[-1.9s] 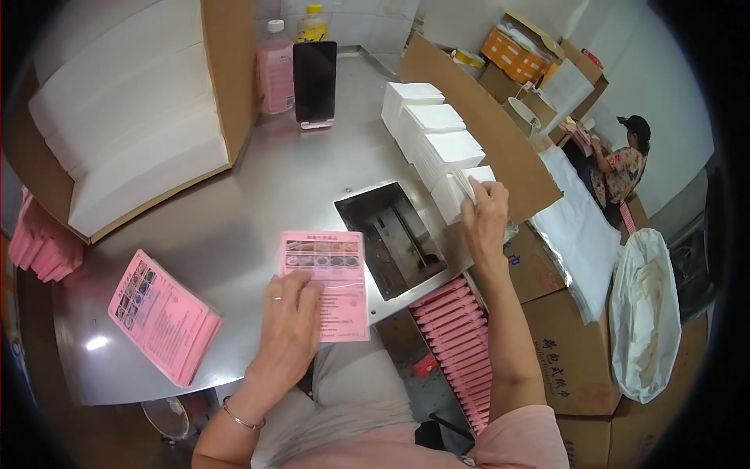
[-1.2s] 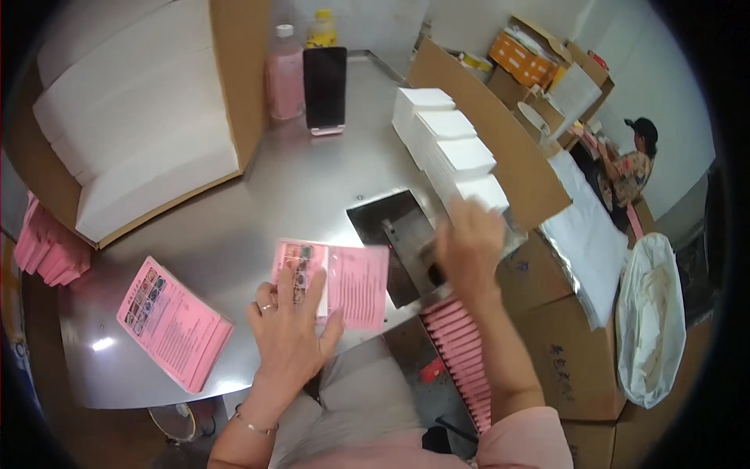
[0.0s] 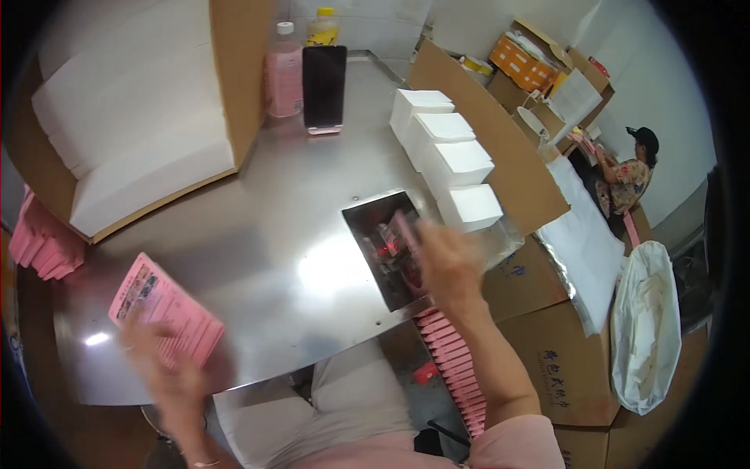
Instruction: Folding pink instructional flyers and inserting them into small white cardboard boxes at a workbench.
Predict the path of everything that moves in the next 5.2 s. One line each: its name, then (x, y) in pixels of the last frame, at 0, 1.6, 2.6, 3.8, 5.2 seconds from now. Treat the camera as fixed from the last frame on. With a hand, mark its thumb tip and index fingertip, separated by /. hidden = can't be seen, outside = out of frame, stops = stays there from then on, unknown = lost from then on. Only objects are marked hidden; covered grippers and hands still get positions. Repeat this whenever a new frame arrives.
pink printed flyer: (165, 311) (352, 294) (420, 255) hidden hidden
pink printed flyer: hidden (166, 319) (176, 294) (326, 281) (389, 243)
folded white tissues: hidden hidden (474, 206) (332, 311) hidden
left hand: (182, 347)/(179, 336) (344, 327)/(329, 295) (182, 324)/(180, 314) (334, 334)/(319, 280) (321, 346)/(322, 304)
right hand: (426, 245)/(428, 232) (459, 227)/(455, 203) (463, 216)/(470, 217) (346, 323)/(335, 301) (376, 255)/(379, 251)

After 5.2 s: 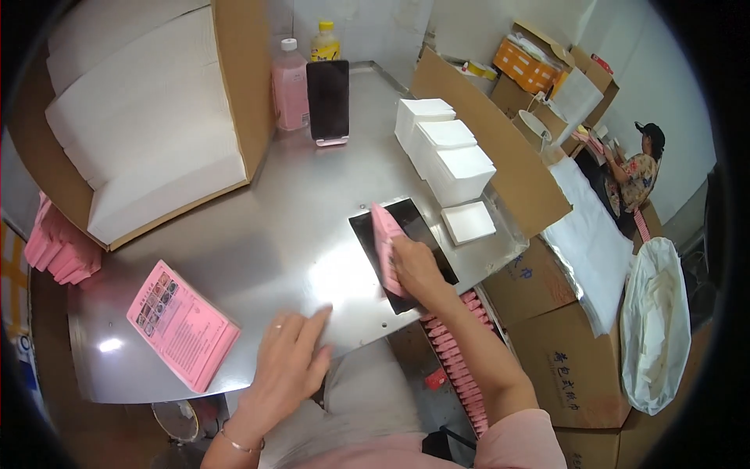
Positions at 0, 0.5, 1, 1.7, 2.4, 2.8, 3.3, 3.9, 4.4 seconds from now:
pink printed flyer: (389, 249) (420, 257) hidden hidden hidden hidden hidden hidden hidden
pink printed flyer: (182, 324) (179, 298) (349, 285) (326, 293) (338, 289) (351, 299) (379, 254) (418, 257) hidden
pink printed flyer: hidden hidden (178, 322) (178, 322) (178, 322) (178, 322) (178, 322) (176, 316) (335, 294)
stack of white tissues: (462, 175) (462, 175) (462, 175) (462, 175) (462, 175) (462, 175) (462, 175) (458, 198) (460, 205)
folded white tissues: hidden hidden (467, 221) (503, 185) hidden hidden hidden hidden hidden
folded white tissues: hidden hidden hidden hidden (466, 159) (427, 187) hidden hidden hidden
left hand: (323, 348)/(323, 307) (185, 328)/(184, 320) (350, 339)/(335, 285) (340, 318)/(316, 289) (362, 323)/(326, 296) (350, 333)/(340, 300) (333, 340)/(334, 301) (166, 331)/(167, 319) (336, 320)/(331, 306)
right hand: (377, 260)/(380, 256) (458, 225)/(461, 222) (344, 312)/(333, 288) (510, 199)/(511, 195) (450, 170)/(455, 173) (432, 220)/(427, 196) (375, 264)/(376, 250) (446, 211)/(461, 191) (466, 207)/(467, 190)

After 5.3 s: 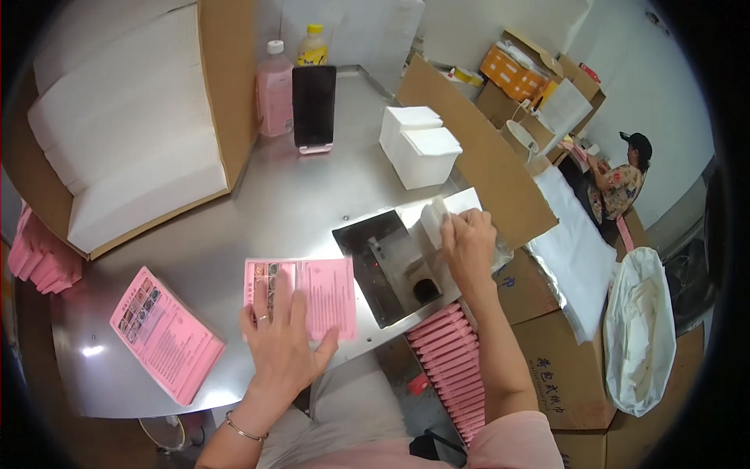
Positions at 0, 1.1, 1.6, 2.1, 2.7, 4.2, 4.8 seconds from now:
pink printed flyer: (300, 299) (373, 261) (407, 268) hidden hidden hidden hidden
pink printed flyer: (165, 334) (165, 334) (162, 302) (324, 293) (317, 301) (413, 285) hidden
pink printed flyer: hidden hidden hidden (166, 334) (166, 334) (332, 301) (298, 300)
left hand: (327, 329)/(302, 294) (295, 357)/(293, 323) (176, 340)/(164, 313) (338, 348)/(317, 298) (330, 332)/(310, 309) (326, 340)/(333, 313) (323, 339)/(302, 302)
right hand: (444, 220)/(448, 219) (370, 271)/(372, 264) (444, 219)/(449, 210) (329, 322)/(318, 305) (443, 223)/(446, 218) (441, 231)/(439, 213) (400, 262)/(405, 239)

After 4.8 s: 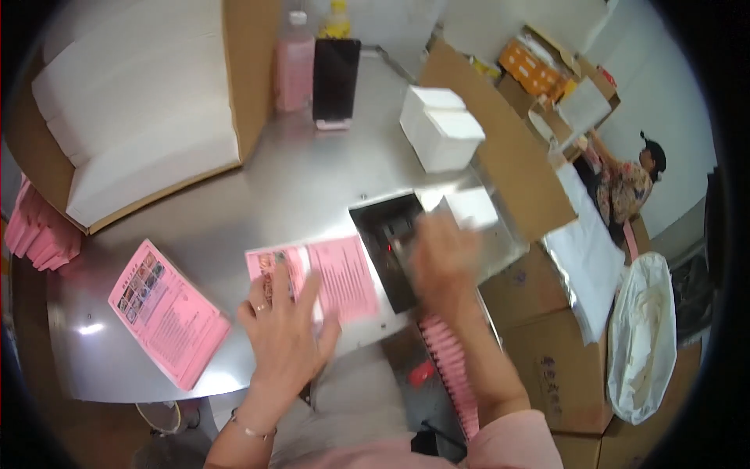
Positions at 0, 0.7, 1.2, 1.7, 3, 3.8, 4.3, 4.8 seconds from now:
pink printed flyer: (312, 281) (348, 281) (387, 257) (425, 259) hidden hidden hidden hidden
pink printed flyer: (168, 313) (168, 313) (168, 313) (311, 294) (353, 294) (426, 257) (426, 257) hidden
pink printed flyer: hidden hidden hidden (169, 313) (169, 313) (169, 313) (171, 270) (159, 250)
left hand: (335, 324)/(315, 284) (335, 332)/(333, 280) (246, 353)/(246, 337) (311, 332)/(312, 306) (340, 332)/(334, 290) (202, 315)/(179, 279) (176, 302)/(167, 287) (176, 297)/(174, 287)
right hand: (420, 247)/(428, 224) (357, 338)/(343, 323) (402, 252)/(405, 251) (466, 216)/(467, 206) (401, 295)/(389, 274) (442, 237)/(452, 221) (458, 119)/(461, 118) (445, 131)/(453, 139)

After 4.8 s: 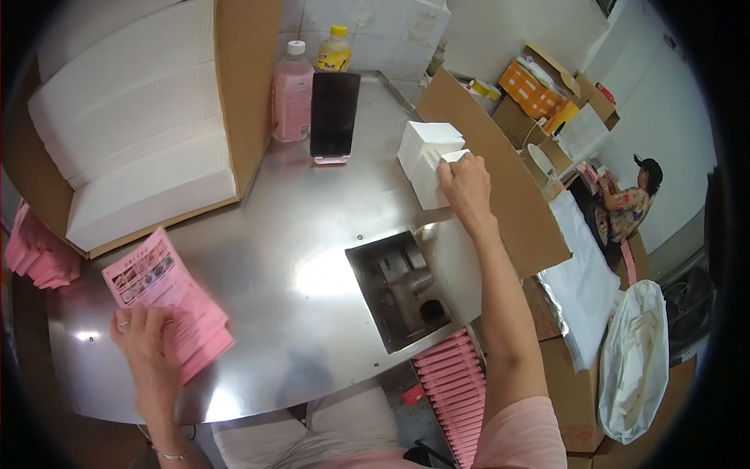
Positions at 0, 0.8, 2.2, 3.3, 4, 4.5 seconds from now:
pink printed flyer: (162, 293) (335, 292) (337, 316) (413, 290) hidden hidden
pink printed flyer: hidden (177, 311) (177, 311) (177, 311) (179, 315) (330, 320)
folded white tissues: hidden hidden hidden hidden (486, 231) (341, 329)
left hand: (177, 331)/(176, 321) (346, 348)/(316, 293) (351, 357)/(327, 328) (176, 346)/(167, 329) (167, 330)/(162, 314) (338, 376)/(327, 322)
right hand: (442, 166)/(450, 174) (332, 318)/(324, 294) (469, 243)/(470, 241) (449, 266)/(453, 253) (473, 247)/(474, 239) (345, 357)/(336, 339)

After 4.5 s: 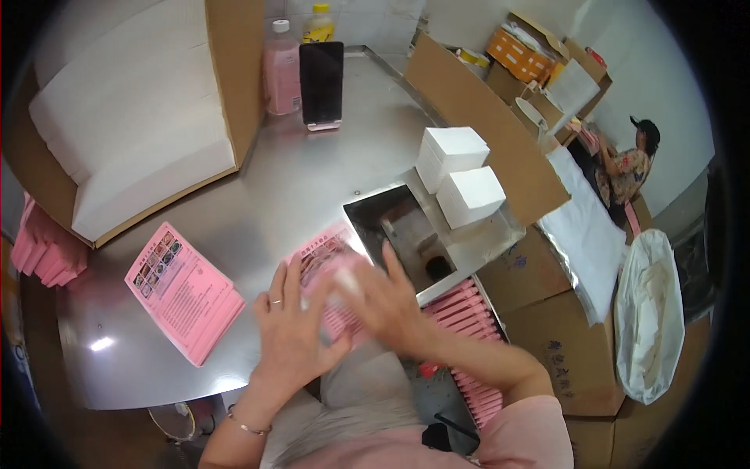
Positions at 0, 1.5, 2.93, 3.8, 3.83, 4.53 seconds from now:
pink printed flyer: (328, 276) (378, 242) hidden hidden hidden hidden
pink printed flyer: (182, 292) (182, 292) (324, 285) (352, 297) (350, 296) (330, 278)
folded white tissues: hidden hidden hidden (471, 191) (471, 192) (335, 314)
left hand: (342, 337)/(326, 279) (277, 334)/(279, 306) (339, 307)/(318, 279) (348, 331)/(343, 295) (348, 330)/(343, 295) (330, 332)/(321, 280)
right hand: (348, 315)/(336, 296) (396, 250)/(397, 251) (456, 207)/(460, 199) (451, 205)/(457, 199) (456, 204)/(460, 201) (341, 330)/(327, 316)

